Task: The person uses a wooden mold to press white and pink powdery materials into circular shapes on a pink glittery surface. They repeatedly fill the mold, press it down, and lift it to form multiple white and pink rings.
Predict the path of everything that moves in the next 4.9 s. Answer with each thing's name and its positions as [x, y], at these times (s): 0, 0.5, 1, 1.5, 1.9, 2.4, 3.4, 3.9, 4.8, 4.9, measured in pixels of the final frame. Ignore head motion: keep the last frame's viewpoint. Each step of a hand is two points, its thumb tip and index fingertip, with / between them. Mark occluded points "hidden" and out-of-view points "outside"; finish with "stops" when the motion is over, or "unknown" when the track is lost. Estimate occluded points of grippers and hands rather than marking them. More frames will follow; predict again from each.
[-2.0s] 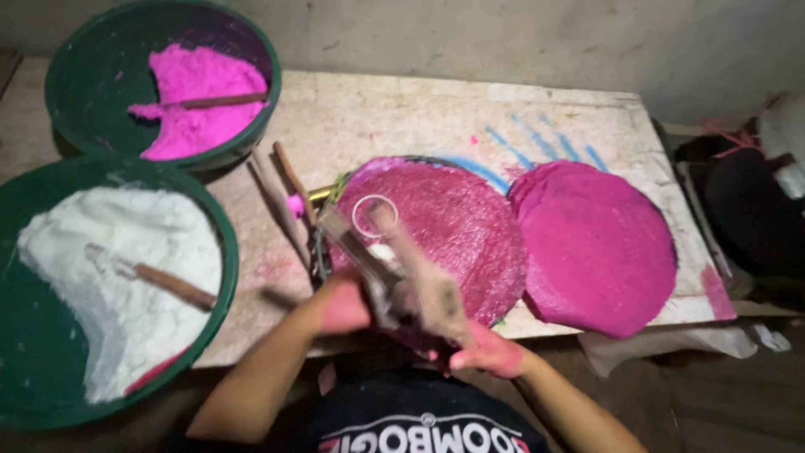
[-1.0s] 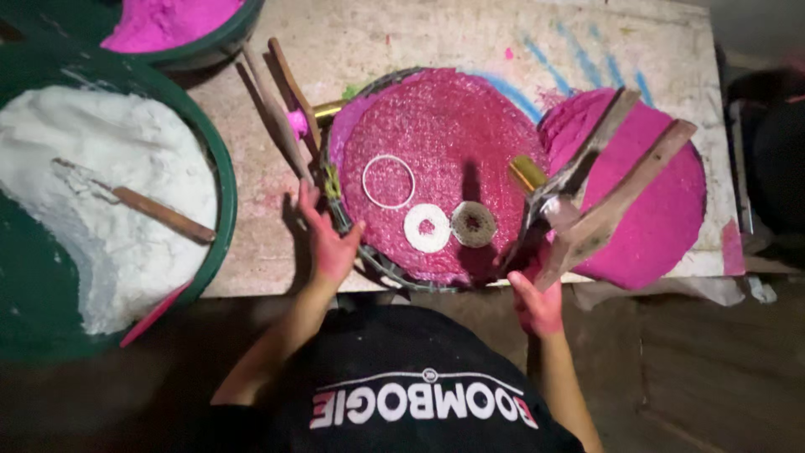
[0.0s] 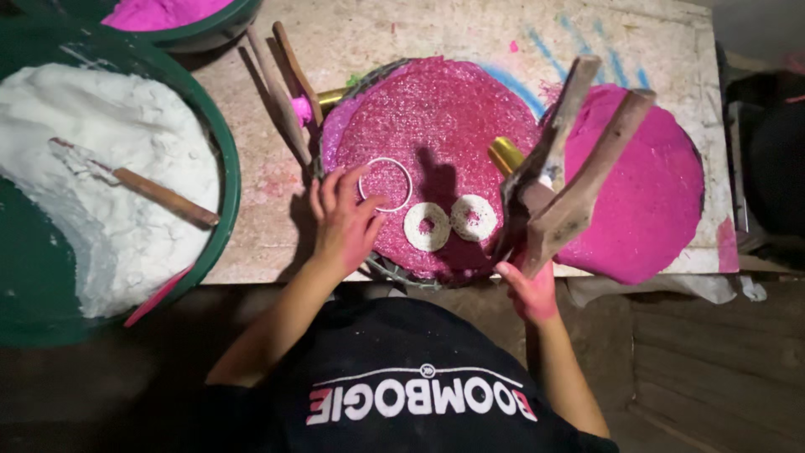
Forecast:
wooden dough press with brass nozzle: [543, 204] [436, 208] [410, 158] [413, 158] [383, 159] [477, 162] [583, 208] [555, 191] [405, 150] [395, 154]
thin white guide ring: [385, 184] [380, 190] [376, 195] [376, 195] [376, 195] [376, 195] [376, 195] [398, 169] [389, 185] [389, 185]
left hand: [383, 219]/[384, 206] [299, 119]/[383, 104] [266, 81]/[299, 90] [287, 93]/[317, 101] [256, 78]/[281, 90] [369, 139]/[383, 120] [326, 167]/[333, 135] [378, 197]/[385, 187] [271, 71]/[309, 93] [263, 78]/[300, 101]
right hand: [501, 267]/[521, 225] [495, 242]/[448, 247] [455, 170]/[458, 207] [443, 174]/[454, 199] [412, 175]/[414, 180] [524, 182]/[513, 211] [620, 254]/[553, 239] [594, 233]/[530, 222] [439, 154]/[450, 189] [428, 161]/[437, 189]

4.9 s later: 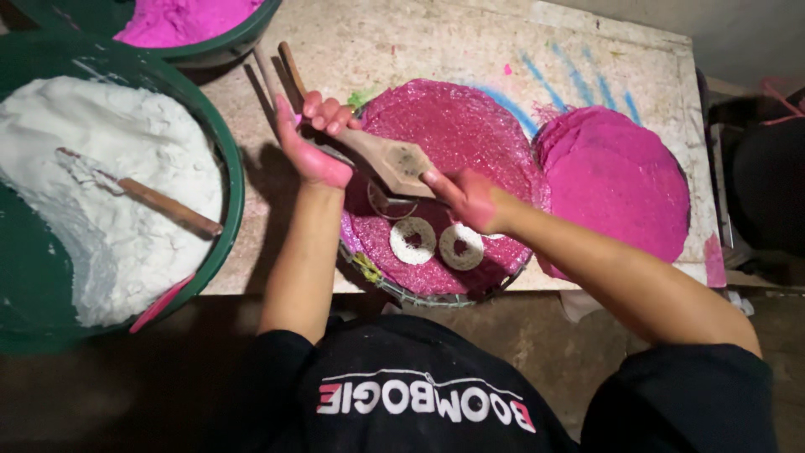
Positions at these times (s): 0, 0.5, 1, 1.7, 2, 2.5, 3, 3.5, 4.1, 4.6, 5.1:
wooden dough press with brass nozzle: [396, 167] [412, 157] [405, 181] [558, 219] [573, 214] [397, 378] [134, 417] outside outside outside outside
thin white guide ring: [392, 196] [392, 196] [392, 196] [391, 194] [408, 148] [378, 135] stops
wooden-handled knife coated in white dough: [141, 193] [141, 193] [141, 193] [141, 193] [141, 193] [141, 193] [141, 193] [153, 198] [168, 179] [93, 212] [73, 166]
left hand: [275, 98]/[308, 119] [307, 91]/[328, 115] [303, 116]/[328, 135] [392, 226]/[394, 153] [432, 188]/[440, 103] [416, 413]/[419, 409] [93, 421]/[107, 382] outside outside outside outside
right hand: [427, 173]/[435, 202] [439, 168]/[450, 181] [439, 184]/[451, 205] [586, 252]/[537, 256] [581, 257]/[546, 258] [483, 400]/[454, 322] [283, 427]/[292, 365] [33, 232]/outside [71, 206]/[57, 203] [6, 273]/outside [74, 221]/outside

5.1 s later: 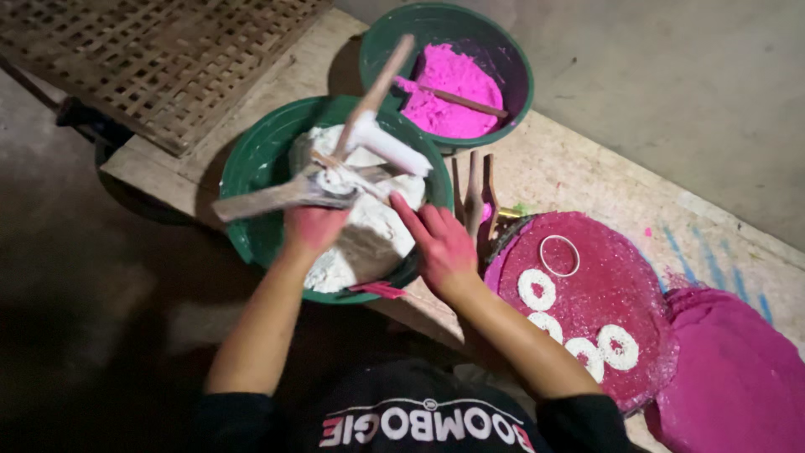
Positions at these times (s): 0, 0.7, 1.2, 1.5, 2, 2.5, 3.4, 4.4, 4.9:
wooden dough press with brass nozzle: [327, 179] [341, 170] [352, 181] [259, 140] [501, 286] [565, 403] [694, 402] [696, 395] [693, 392]
round woven tray with glittery pink mat: [579, 312] [579, 312] [579, 312] [579, 312] [579, 312] [579, 312] [556, 326] [575, 327] [562, 318]
wooden-handled knife coated in white dough: [380, 195] [405, 201] [405, 200] [405, 221] [351, 242] stops
left hand: [355, 195]/[342, 171] [360, 178]/[316, 127] [351, 213]/[344, 139] [286, 155]/[278, 141] [479, 333]/[497, 296] [540, 424]/[566, 405] [483, 277]/[490, 257] [516, 322]/[493, 278] [498, 353]/[499, 350]
right hand: [425, 237]/[393, 196] [428, 242]/[418, 213] [437, 223]/[421, 198] [455, 248]/[420, 216] [632, 247]/[550, 200] [600, 433]/[627, 417] outside/[650, 412] [653, 441]/[650, 404] [653, 438]/[649, 394]

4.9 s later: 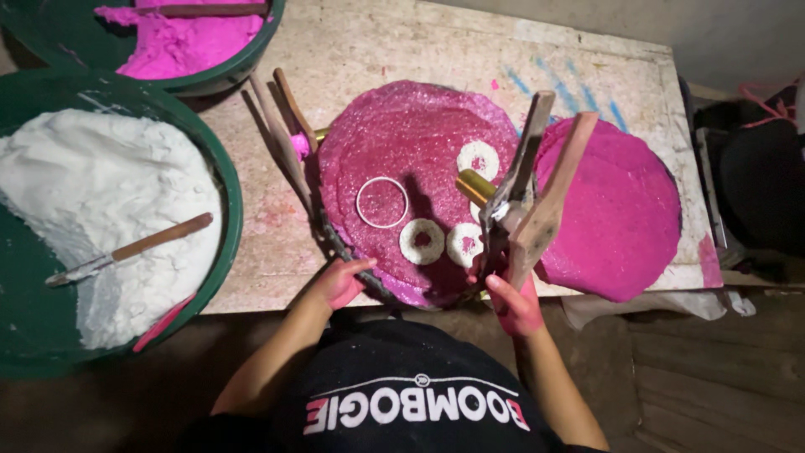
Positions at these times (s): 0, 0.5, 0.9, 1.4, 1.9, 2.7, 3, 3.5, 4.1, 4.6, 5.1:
wooden dough press with brass nozzle: [518, 220] [516, 219] [502, 218] [417, 206] [381, 181] [369, 181] [413, 167] [528, 184] [608, 248] [580, 227] [566, 228]
thin white guide ring: [382, 203] [382, 203] [383, 207] [370, 206] [370, 206] [370, 206] [370, 206] [380, 209] [451, 204] stops
left hand: [372, 259]/[374, 255] [361, 239]/[349, 210] [384, 245]/[384, 219] [288, 119]/[346, 126] [259, 124]/[288, 134] [256, 118]/[281, 133] [313, 120]/[338, 122] [381, 239]/[375, 171] [443, 233]/[451, 169] [444, 214]/[440, 170] [428, 195]/[429, 182]
right hand: [494, 281]/[488, 239] [492, 279]/[488, 242] [485, 279]/[476, 246] [462, 210]/[446, 253] [410, 184]/[425, 221] [397, 187]/[406, 205] [447, 173]/[457, 198] [555, 219]/[513, 218] [628, 290]/[575, 281] [602, 269]/[551, 259] [592, 272]/[547, 263]

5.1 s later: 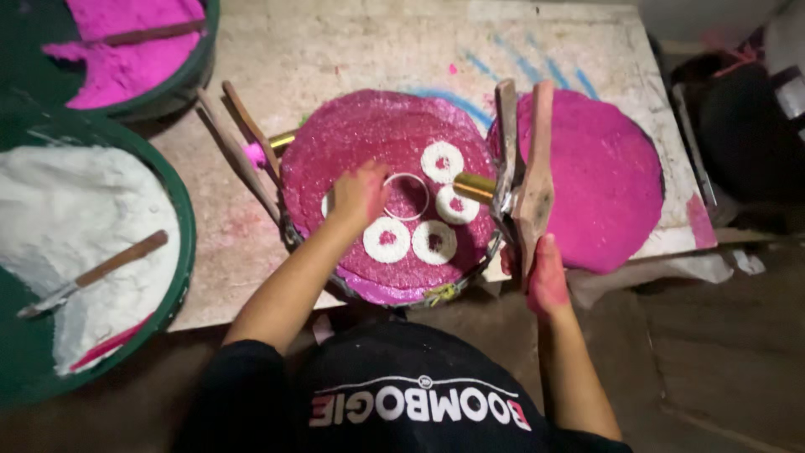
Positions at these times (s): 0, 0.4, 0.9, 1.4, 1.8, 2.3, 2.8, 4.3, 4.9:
wooden dough press with brass nozzle: [522, 199] [525, 204] [436, 193] [406, 181] [411, 169] [425, 175] [471, 130] [294, 387] [291, 238]
thin white guide ring: [405, 196] [403, 198] [401, 200] [399, 203] [399, 203] [399, 203] [400, 198] [341, 149] [341, 149]
left hand: [385, 190]/[384, 178] [387, 187]/[386, 177] [367, 113]/[390, 119] [319, 124]/[329, 144] [332, 115]/[342, 133] [349, 126]/[356, 143] [405, 222]/[387, 162] [255, 414]/[269, 370] [297, 281]/[310, 271]
right hand: [553, 239]/[511, 237] [555, 236]/[510, 233] [480, 201]/[471, 238] [432, 181]/[448, 213] [441, 170]/[452, 183] [449, 175]/[464, 199] [508, 150]/[500, 179] [397, 393]/[410, 356] [411, 143]/[425, 106]

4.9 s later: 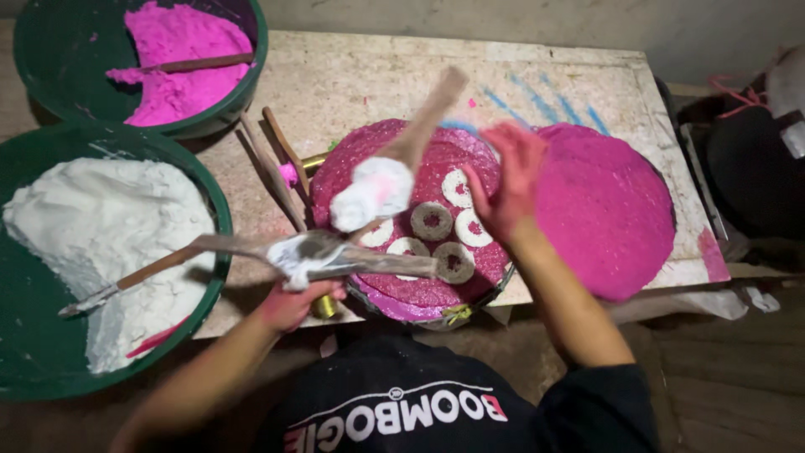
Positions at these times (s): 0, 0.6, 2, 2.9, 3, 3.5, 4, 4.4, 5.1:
wooden dough press with brass nozzle: [333, 245] [233, 248] outside outside outside [70, 239] [169, 193] [149, 207] outside
wooden-handled knife coated in white dough: [135, 278] [135, 278] [108, 286] [81, 272] [100, 294] [174, 200] [245, 190] [175, 223] [131, 189]
left hand: [336, 286]/[347, 278] [283, 270]/[283, 248] outside outside outside [99, 248]/[34, 196] [183, 201]/[176, 169] [159, 216]/[134, 168] [13, 202]/outside
right hand: [462, 163]/[481, 132] [446, 218]/[440, 203] [124, 288]/[120, 265] [77, 281]/[80, 275] [89, 301]/[90, 298] [178, 202]/[152, 195] [295, 204]/[259, 181] [188, 221]/[168, 206] [156, 218]/[128, 196]

